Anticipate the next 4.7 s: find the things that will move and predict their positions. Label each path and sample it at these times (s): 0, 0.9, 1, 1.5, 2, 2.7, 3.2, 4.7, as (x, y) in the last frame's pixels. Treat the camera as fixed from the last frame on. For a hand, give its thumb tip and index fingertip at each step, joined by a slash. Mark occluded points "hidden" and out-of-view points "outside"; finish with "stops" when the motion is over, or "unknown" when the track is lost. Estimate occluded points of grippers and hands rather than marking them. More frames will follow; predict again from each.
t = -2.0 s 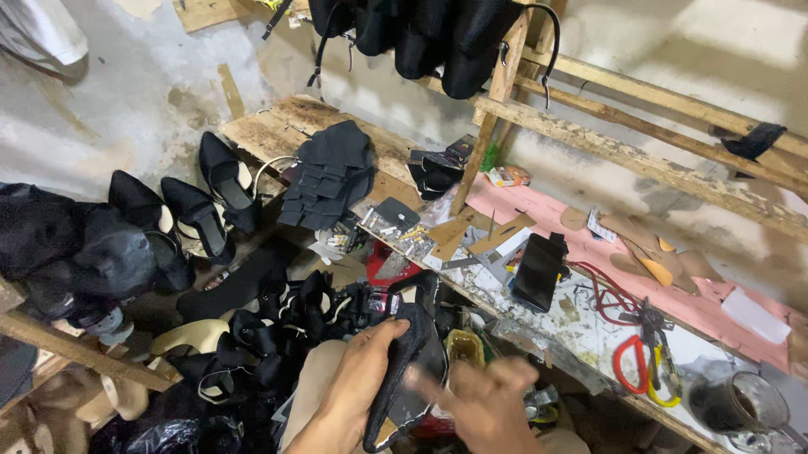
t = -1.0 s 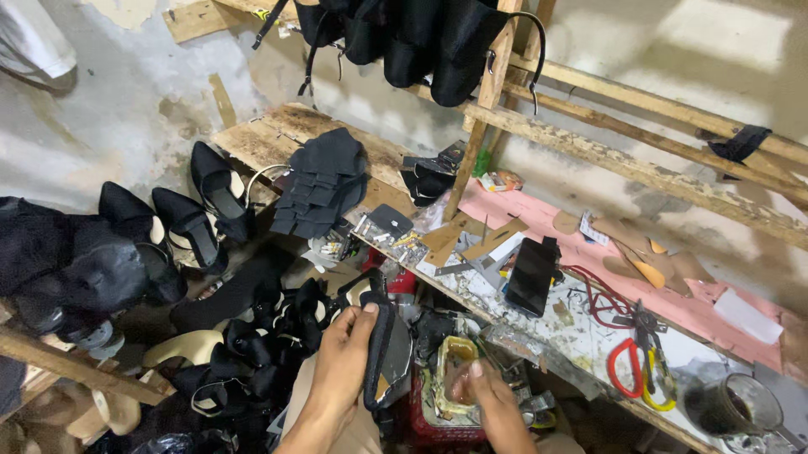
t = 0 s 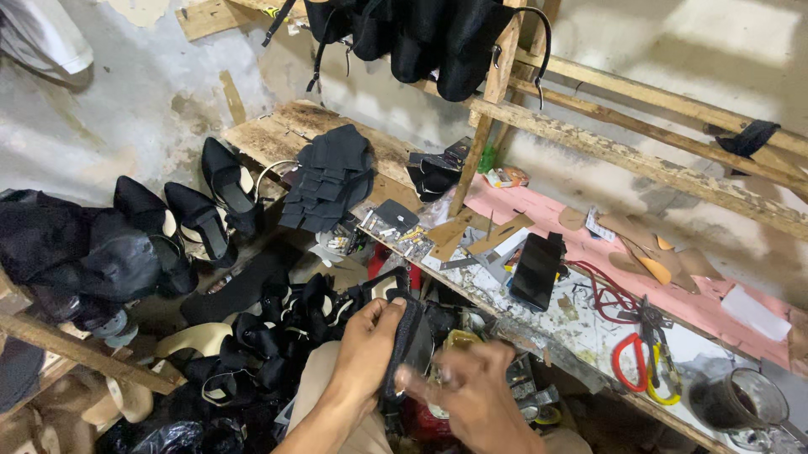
black pointed ankle-strap shoe: (408, 347) (399, 299) (402, 307) (423, 332) (424, 330) (416, 358) (423, 368) (431, 320)
left hand: (399, 302)/(408, 320) (387, 312)/(398, 296) (391, 314)/(403, 298) (411, 347)/(418, 330) (419, 349)/(403, 334) (417, 343)/(428, 348) (425, 344)/(434, 361) (416, 347)/(419, 346)
right hand: (438, 393)/(398, 393) (446, 381)/(467, 365) (439, 393)/(470, 384) (470, 388)/(457, 354) (463, 394)/(438, 339) (489, 354)/(448, 325) (487, 348)/(447, 332) (435, 354)/(472, 281)

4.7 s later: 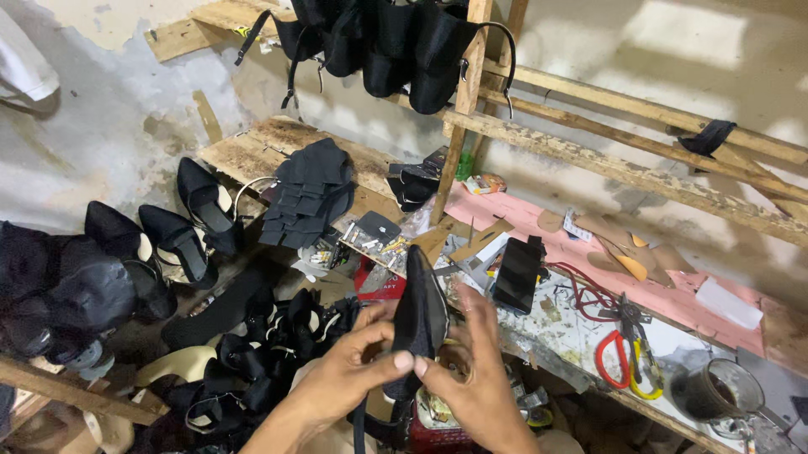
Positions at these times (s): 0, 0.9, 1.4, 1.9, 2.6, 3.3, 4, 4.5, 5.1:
black pointed ankle-strap shoe: (417, 330) (393, 354) (410, 378) (405, 387) (392, 381) (388, 376) (403, 377) (404, 389) (388, 385)
left hand: (403, 359)/(406, 357) (368, 352)/(390, 349) (397, 378)/(421, 371) (391, 359)/(405, 361) (381, 335)/(387, 337) (378, 334)/(377, 337) (379, 353)/(391, 348) (377, 374)/(394, 371) (366, 348)/(386, 349)
right hand: (422, 364)/(455, 289) (492, 354)/(464, 359) (467, 392)/(435, 329) (462, 378)/(429, 341) (406, 426)/(392, 398) (418, 420)/(385, 419) (406, 421)/(378, 402) (426, 404)/(393, 390) (382, 449)/(360, 418)

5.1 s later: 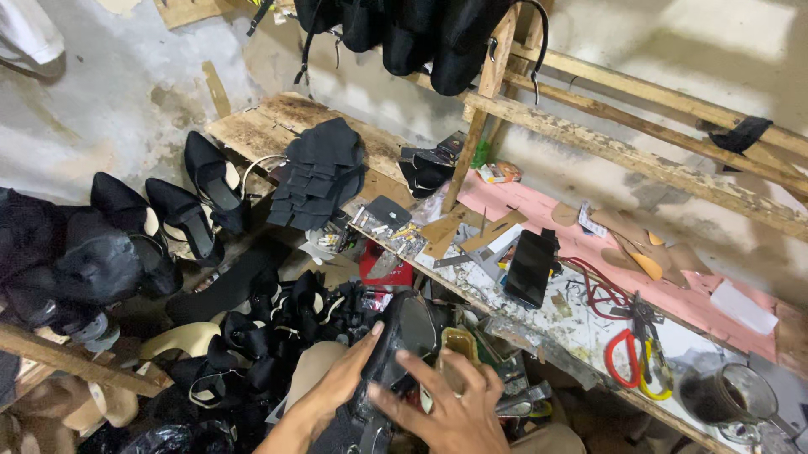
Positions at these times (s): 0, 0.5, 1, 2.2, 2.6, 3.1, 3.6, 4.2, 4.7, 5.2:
black pointed ankle-strap shoe: (391, 372) (361, 367) (370, 368) (402, 363) (411, 324) (723, 271) outside outside hidden hidden
left hand: (371, 334)/(390, 336) (351, 329)/(383, 345) (373, 351)/(391, 356) (403, 298)/(427, 302) (367, 285)/(391, 277) (665, 206)/(712, 240) (747, 228)/(752, 215) (641, 193)/(649, 178) (274, 227)/(277, 220) (254, 231)/(223, 215)
right hand: (385, 436)/(365, 405) (435, 394)/(460, 365) (492, 341)/(465, 355) (426, 425)/(400, 385) (423, 387)/(500, 316) (699, 353)/outside outside (684, 293)/(762, 267) (398, 323)/(398, 289) (337, 314)/(337, 282)

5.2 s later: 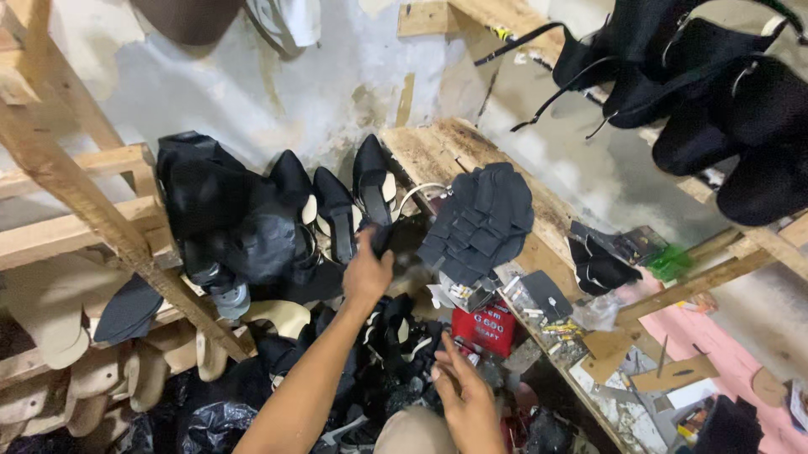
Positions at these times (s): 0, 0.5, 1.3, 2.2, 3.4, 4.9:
black pointed ankle-strap shoe: (374, 192) (369, 192) (532, 431) (480, 431) outside outside
left hand: (388, 251)/(365, 223) (373, 181)/(366, 173) outside (408, 429)/(441, 434) outside outside/(590, 388)
right hand: (437, 375)/(447, 337) (457, 393)/(469, 351) (571, 384)/(666, 406) outside outside outside

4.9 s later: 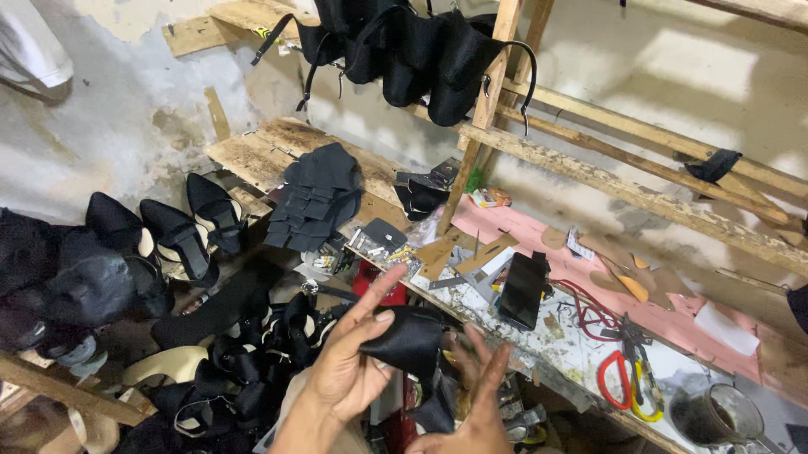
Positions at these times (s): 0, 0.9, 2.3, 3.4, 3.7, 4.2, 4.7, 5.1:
black pointed ankle-strap shoe: (417, 359) (366, 409) (397, 404) (400, 398) (387, 410) (384, 405) (375, 367) (405, 330)
left hand: (385, 324)/(402, 275) (358, 320)/(375, 333) (400, 343)/(409, 351) (400, 329)/(399, 337) (407, 338)/(416, 342) (405, 336)/(416, 339) (353, 297)/(358, 310) (407, 365)/(399, 353)
right hand: (409, 453)/(511, 345) (453, 411)/(459, 380) (464, 413)/(424, 384) (455, 419)/(432, 385) (463, 418)/(436, 368) (447, 410)/(440, 391) (401, 419)/(426, 358) (400, 414)/(472, 327)

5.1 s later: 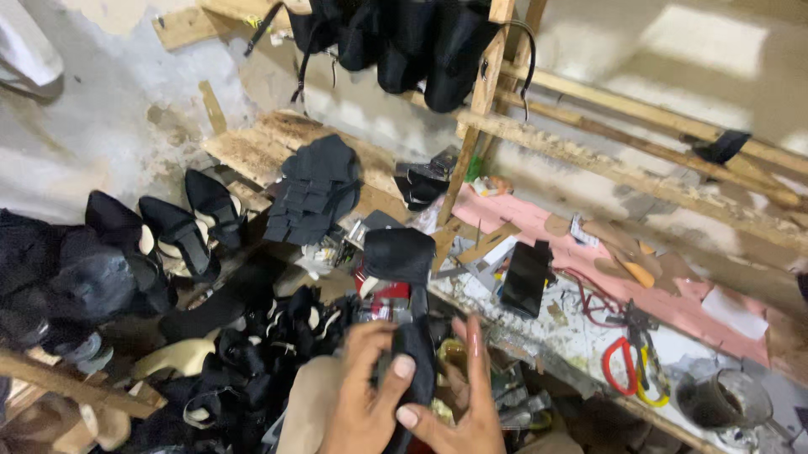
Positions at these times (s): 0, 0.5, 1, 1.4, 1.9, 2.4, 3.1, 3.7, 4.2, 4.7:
black pointed ankle-strap shoe: (407, 322) (332, 346) (382, 331) (416, 335) (412, 339) (427, 339) (419, 366) (370, 336) (370, 326) (422, 321)
left hand: (409, 356)/(401, 344) (324, 335)/(341, 321) (345, 333)/(364, 337) (395, 353)/(419, 342) (385, 356)/(413, 335) (405, 352)/(426, 343) (402, 331)/(418, 336) (352, 305)/(382, 308) (355, 300)/(369, 315) (414, 300)/(418, 317)
right hand: (403, 405)/(474, 317) (435, 416)/(462, 394) (505, 358)/(490, 330) (463, 374)/(437, 328) (434, 402)/(421, 401) (423, 431)/(413, 431) (438, 401)/(417, 410) (480, 386)/(467, 354) (455, 386)/(472, 384) (440, 381)/(422, 356)

